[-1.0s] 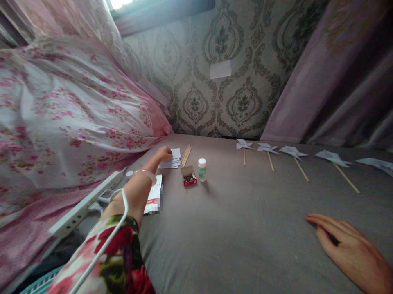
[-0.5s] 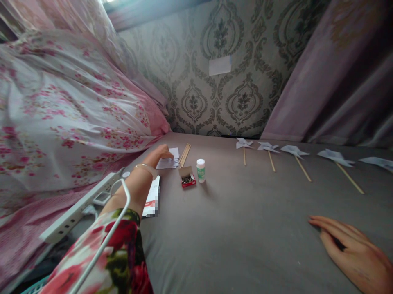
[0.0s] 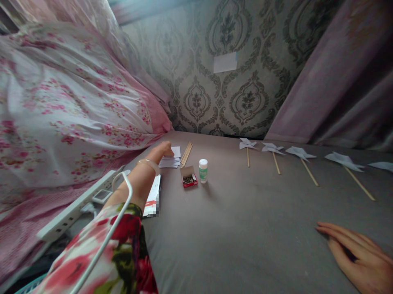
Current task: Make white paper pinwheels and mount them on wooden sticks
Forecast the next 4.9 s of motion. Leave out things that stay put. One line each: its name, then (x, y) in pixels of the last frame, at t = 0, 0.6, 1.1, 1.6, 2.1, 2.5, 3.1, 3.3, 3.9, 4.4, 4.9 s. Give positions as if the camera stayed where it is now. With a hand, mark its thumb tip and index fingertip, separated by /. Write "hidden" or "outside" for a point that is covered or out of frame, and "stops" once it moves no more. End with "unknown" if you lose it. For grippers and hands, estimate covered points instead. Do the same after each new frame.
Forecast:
white square paper sheet: (174, 151) (173, 151) (174, 150) (168, 144) (161, 137) (180, 124) (296, 185) (320, 207) (335, 217) (322, 214) (317, 202)
right hand: (329, 240)/(318, 230) (329, 242)/(318, 230) (329, 240)/(316, 230) (329, 239)/(315, 229) (329, 238)/(311, 224) (332, 237)/(310, 225) (327, 228)/(309, 215) (330, 210)/(312, 203) (349, 219)/(336, 217) (348, 219)/(332, 217) (371, 224)/(361, 223)

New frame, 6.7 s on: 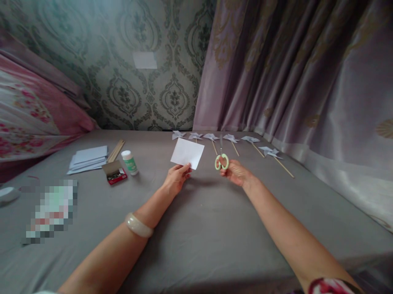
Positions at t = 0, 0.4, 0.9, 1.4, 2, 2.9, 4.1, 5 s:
white square paper sheet: (187, 154) (180, 146) (184, 147) (184, 145) (186, 146) (186, 146) (186, 146) (189, 148)
green-handled scissors: (222, 158) (206, 168) (205, 174) (202, 174) stops
left hand: (192, 164)/(188, 166) (187, 155)/(181, 157) (190, 155)/(184, 159) (191, 155)/(188, 158) (193, 157)/(190, 157) stops
right hand: (217, 160)/(219, 163) (197, 169)/(204, 174) (196, 178)/(202, 179) (194, 178)/(201, 182) stops

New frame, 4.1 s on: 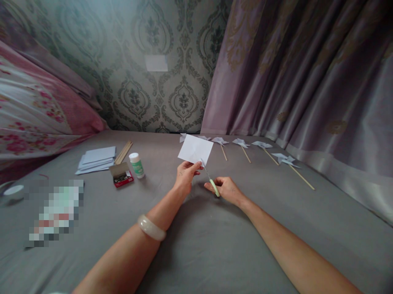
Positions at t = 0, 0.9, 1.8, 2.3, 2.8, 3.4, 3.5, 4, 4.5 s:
white square paper sheet: (196, 150) (199, 152) (198, 153) (198, 153) (187, 146) (207, 156) (208, 159) (212, 164) (214, 162)
green-handled scissors: (211, 181) (211, 180) (211, 180) (211, 179) (210, 182) (233, 165) stops
left hand: (203, 163)/(200, 163) (205, 165)/(202, 164) (205, 165)/(202, 165) (205, 165)/(201, 165) (193, 160)/(189, 162) (203, 164)/(200, 165) (203, 164)/(200, 166) (205, 164)/(202, 166) (207, 163)/(204, 165)
right hand: (203, 186)/(213, 191) (204, 186)/(213, 191) (204, 186)/(214, 191) (204, 185)/(213, 192) (204, 187)/(211, 191) (222, 167)/(223, 170) (222, 167)/(223, 170) (221, 170)/(222, 171) (223, 169)/(227, 173)

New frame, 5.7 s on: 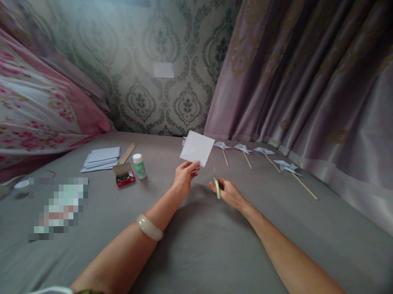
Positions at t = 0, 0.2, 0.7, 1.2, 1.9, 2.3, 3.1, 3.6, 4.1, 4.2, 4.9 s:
white square paper sheet: (197, 148) (198, 149) (200, 149) (200, 150) (200, 150) (200, 150) (199, 150) (203, 151) stops
left hand: (201, 162)/(197, 165) (202, 163)/(198, 166) (204, 163)/(201, 165) (204, 163)/(200, 166) (204, 163)/(201, 166) (204, 163)/(200, 166) (204, 163)/(200, 165) (206, 164)/(203, 168) stops

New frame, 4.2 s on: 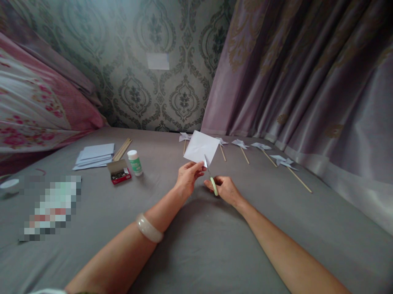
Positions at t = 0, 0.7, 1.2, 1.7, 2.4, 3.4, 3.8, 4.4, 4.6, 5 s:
white square paper sheet: (201, 149) (200, 149) (198, 147) (201, 154) (210, 163) (213, 157) (211, 157) (198, 149) (195, 146) (195, 145)
green-handled scissors: (211, 178) (211, 178) (210, 180) (228, 169) (233, 167) (234, 167) (232, 167) (219, 173) (217, 175) (212, 182)
left hand: (206, 163)/(202, 166) (205, 163)/(202, 166) (203, 161)/(199, 164) (197, 162)/(193, 164) (201, 167)/(199, 167) (211, 170)/(208, 170) (215, 170)/(209, 172) (203, 161)/(198, 164) (200, 159)/(195, 161) (200, 157)/(195, 159)
right hand: (203, 183)/(212, 190) (203, 183)/(212, 190) (202, 185)/(210, 191) (217, 169)/(218, 171) (222, 168)/(225, 171) (224, 167)/(225, 171) (221, 167)/(223, 170) (210, 174)/(216, 181) (208, 178)/(214, 184) (204, 186)/(211, 193)

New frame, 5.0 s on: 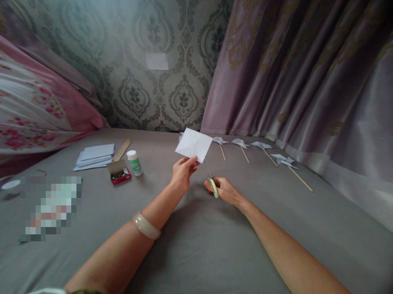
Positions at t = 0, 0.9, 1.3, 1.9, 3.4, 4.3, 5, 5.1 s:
left hand: (199, 156)/(195, 159) (202, 158)/(197, 160) (201, 158)/(197, 161) (201, 158)/(197, 161) (204, 161)/(200, 165) stops

